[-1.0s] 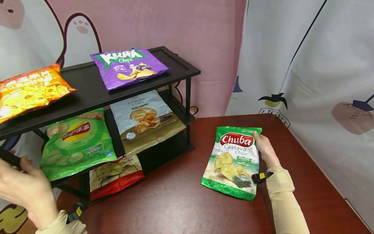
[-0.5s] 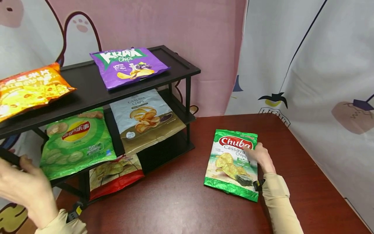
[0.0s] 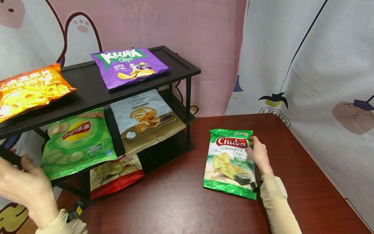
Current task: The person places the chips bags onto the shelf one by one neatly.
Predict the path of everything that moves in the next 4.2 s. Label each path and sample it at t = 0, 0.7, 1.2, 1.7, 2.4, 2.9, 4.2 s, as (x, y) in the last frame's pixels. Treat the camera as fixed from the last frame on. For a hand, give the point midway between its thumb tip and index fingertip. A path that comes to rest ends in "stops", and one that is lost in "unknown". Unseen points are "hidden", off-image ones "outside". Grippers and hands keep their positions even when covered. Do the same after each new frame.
green and white Chuba cassava chips bag: (230, 162) (216, 165) (183, 166) (175, 166) (173, 165) (169, 163) (166, 157)
right hand: (253, 143) (234, 143) (196, 141) (187, 143) (180, 186) (175, 179) (168, 177)

